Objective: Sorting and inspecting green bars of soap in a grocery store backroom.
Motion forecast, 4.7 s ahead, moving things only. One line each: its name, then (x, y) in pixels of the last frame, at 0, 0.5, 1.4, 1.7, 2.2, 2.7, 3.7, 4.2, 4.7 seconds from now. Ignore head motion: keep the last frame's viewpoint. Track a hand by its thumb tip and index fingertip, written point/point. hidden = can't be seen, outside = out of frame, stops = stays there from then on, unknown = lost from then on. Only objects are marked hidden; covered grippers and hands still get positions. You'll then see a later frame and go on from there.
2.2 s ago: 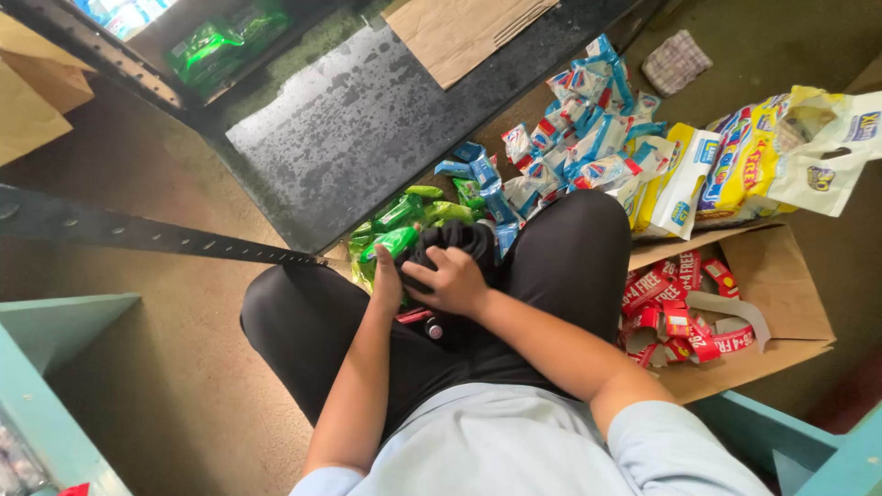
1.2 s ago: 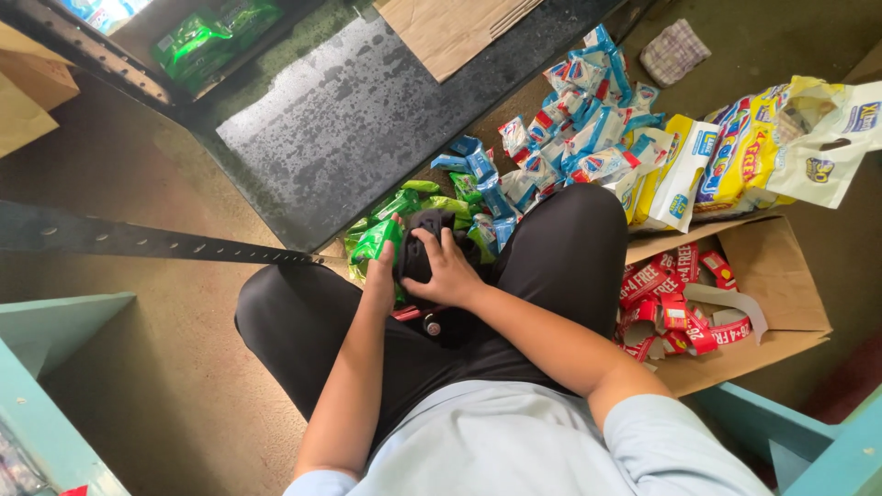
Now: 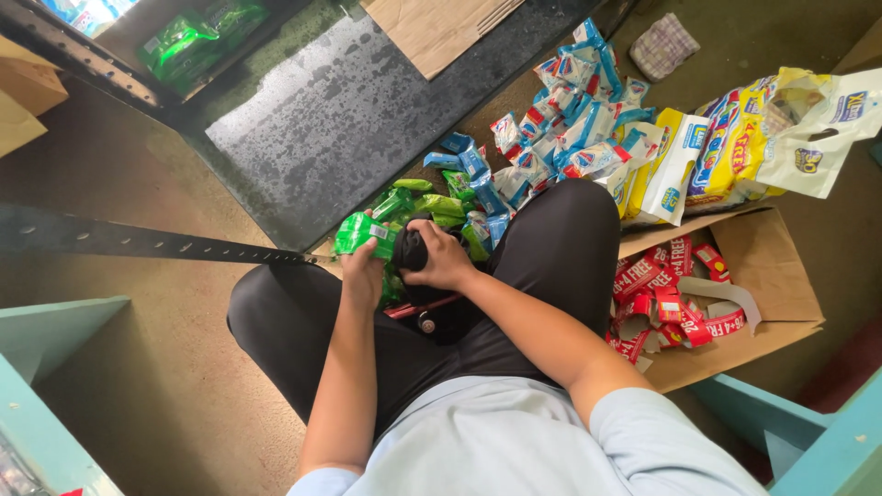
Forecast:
strip of green Bioderm soap packets: (367, 236) (384, 229) (375, 230) (372, 231) (374, 234) (373, 236) (374, 231) (379, 233) (383, 239)
black cloth: (413, 251) (422, 245) (423, 239) (417, 241) (422, 241) (429, 235) (447, 235) (437, 275) (443, 260)
left hand: (371, 240)/(364, 213) (397, 237)/(408, 217) (371, 226)/(385, 222) (361, 227)/(384, 217) (365, 227)/(385, 217) (364, 229)/(380, 215) (393, 251)/(384, 214) (393, 257)/(380, 211) (391, 238)/(410, 216)
right hand: (402, 273)/(409, 227) (402, 262)/(420, 224) (405, 247)/(422, 208) (398, 267)/(408, 221) (403, 250)/(423, 206) (413, 233)/(431, 197) (436, 214)/(450, 183) (420, 277)/(410, 247) (427, 244)/(428, 213)

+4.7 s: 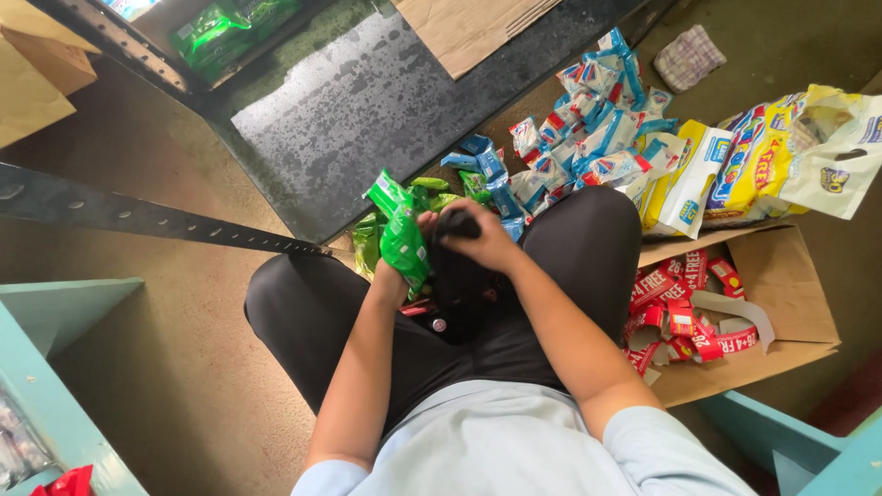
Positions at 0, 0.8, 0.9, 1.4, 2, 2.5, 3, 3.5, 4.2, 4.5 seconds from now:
strip of green Bioderm soap packets: (400, 234) (387, 232) (384, 232) (385, 238) (379, 245) (381, 243) (378, 233) (379, 222) (389, 234) (384, 235)
black cloth: (458, 259) (447, 251) (440, 250) (442, 252) (430, 270) (437, 267) (435, 255) (438, 254) (457, 261) (447, 274)
left hand: (408, 234)/(427, 213) (397, 229)/(417, 210) (391, 228)/(413, 207) (390, 230)/(409, 205) (357, 228)/(385, 201) (379, 225)/(405, 215) (391, 223)/(428, 208) (383, 212)/(430, 203) (370, 214)/(419, 207) (371, 216)/(401, 199)
right hand: (443, 242)/(446, 212) (412, 286)/(406, 251) (414, 276)/(419, 231) (413, 285)/(421, 234) (415, 296)/(413, 240) (428, 285)/(422, 255) (418, 261)/(429, 219) (420, 242)/(438, 214) (449, 269)/(440, 227) (431, 281)/(424, 247)

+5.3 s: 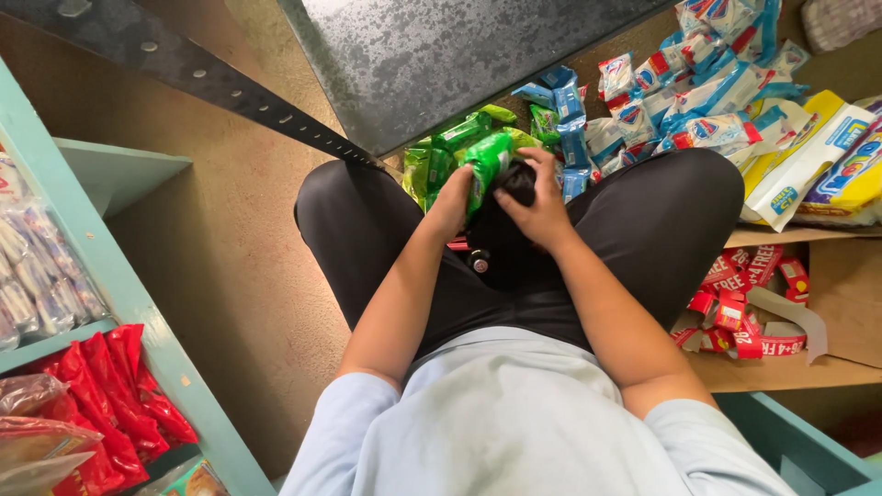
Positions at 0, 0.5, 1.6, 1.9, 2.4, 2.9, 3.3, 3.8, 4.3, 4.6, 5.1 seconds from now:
strip of green Bioderm soap packets: (484, 165) (477, 164) (463, 166) (459, 158) (480, 163) (474, 161) (457, 157) (461, 189) (483, 203) (490, 197) (480, 174)
black cloth: (510, 204) (527, 164) (518, 173) (508, 202) (507, 210) (509, 191) (498, 183) (553, 149) (524, 37) stops
left hand: (471, 164)/(496, 160) (458, 159)/(499, 164) (428, 150)/(464, 126) (462, 183)/(463, 123) (482, 163)/(505, 156) (467, 170)/(492, 165) (451, 163)/(479, 143) (442, 161)/(476, 162) (461, 174)/(499, 181) (464, 169)/(499, 164) (464, 163)/(478, 157)
right hand: (498, 192)/(521, 152) (486, 189)/(485, 158) (507, 171)/(520, 151) (510, 216)/(497, 163) (501, 203)/(507, 161) (463, 215)/(473, 181) (459, 209)/(468, 176) (546, 94)/(566, 59) (513, 140)/(469, 92) (493, 186)/(476, 172) (504, 211)/(481, 183)

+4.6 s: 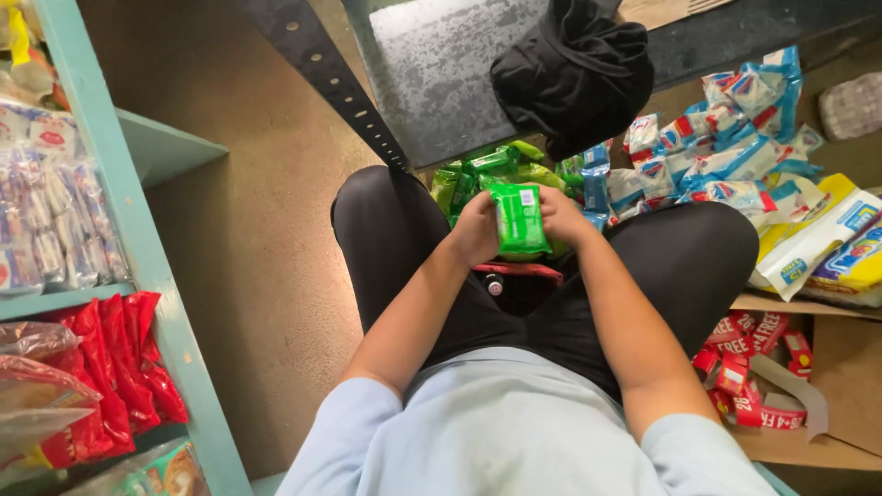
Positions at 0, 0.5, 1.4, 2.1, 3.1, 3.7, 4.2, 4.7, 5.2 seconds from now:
strip of green Bioderm soap packets: (520, 220) (517, 197) (546, 190) (544, 187) (564, 199) (486, 137) (514, 181) (505, 168) (508, 167)
left hand: (501, 190)/(535, 191) (504, 184)/(517, 181) (536, 210)/(534, 190) (535, 200)/(531, 186) (552, 250)/(543, 160) (506, 182)/(495, 139) (542, 220)/(545, 150) (490, 190)/(550, 162) (495, 141)/(473, 102)
right hand: (523, 211)/(509, 195) (534, 236)/(516, 206) (561, 214)/(562, 170) (557, 202)/(563, 176) (592, 175)/(592, 170) (592, 224)/(600, 174) (531, 254)/(566, 219) (548, 301)/(569, 256) (609, 334)/(625, 285)

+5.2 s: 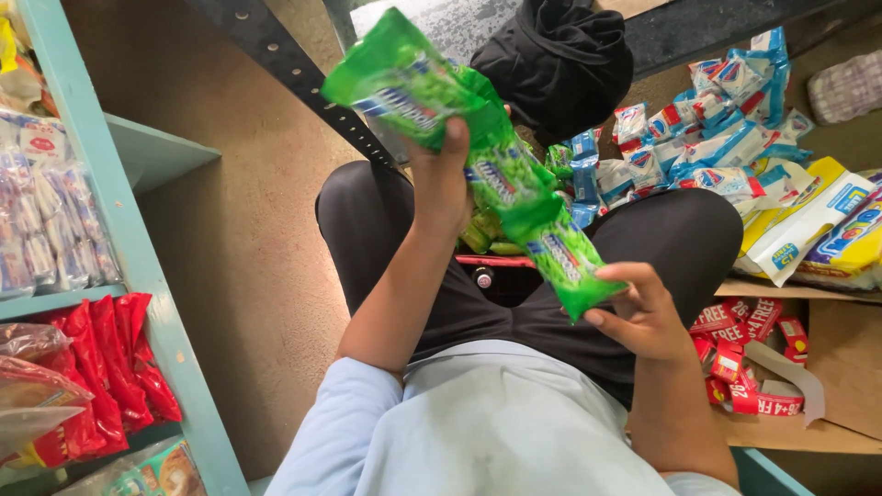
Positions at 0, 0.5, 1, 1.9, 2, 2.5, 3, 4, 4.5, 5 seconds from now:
strip of green Bioderm soap packets: (475, 152) (506, 211) (503, 188) (509, 192) (511, 192) (513, 184) (506, 183) (542, 204) (586, 205) (587, 204)
left hand: (456, 125)/(437, 88) (483, 178)/(516, 187) (511, 199)/(495, 152) (470, 191)/(492, 154) (463, 187)/(507, 172) (480, 178)/(501, 166) (519, 215)/(506, 142) (544, 234)/(531, 160) (556, 261)/(576, 186) (541, 242)/(507, 146)
right hand: (588, 317)/(601, 266) (524, 236)/(514, 204) (565, 233)/(563, 188) (531, 237)/(540, 197) (551, 227)/(537, 197) (546, 210)/(526, 199) (524, 244)/(560, 186) (561, 282)/(561, 196) (571, 227)/(569, 193) (588, 222)/(580, 189)

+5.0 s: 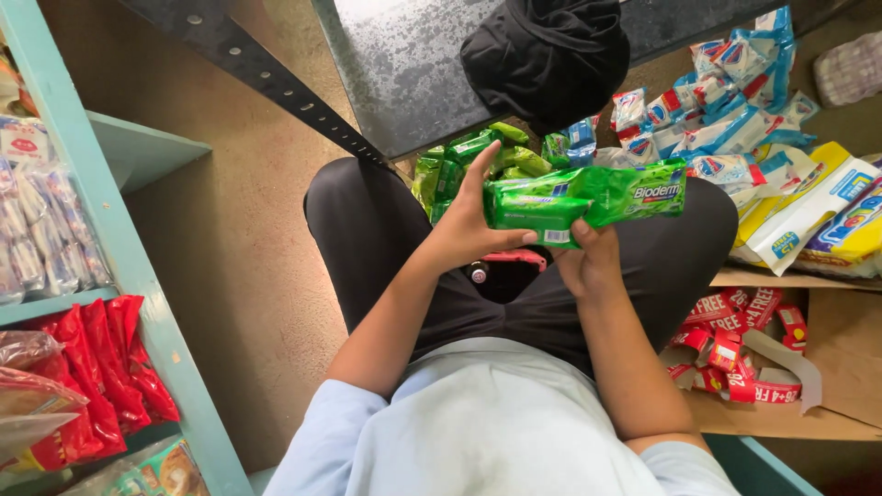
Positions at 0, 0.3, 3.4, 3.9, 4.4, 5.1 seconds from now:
left hand: (532, 241)/(496, 143) (519, 218)/(492, 153) outside (427, 20)/(434, 14) (431, 44)/(439, 32) (460, 91)/(488, 75)
right hand: (579, 220)/(572, 185) (572, 217)/(566, 182) outside (504, 124)/(494, 99) (470, 104)/(470, 90) (489, 205)/(500, 173)

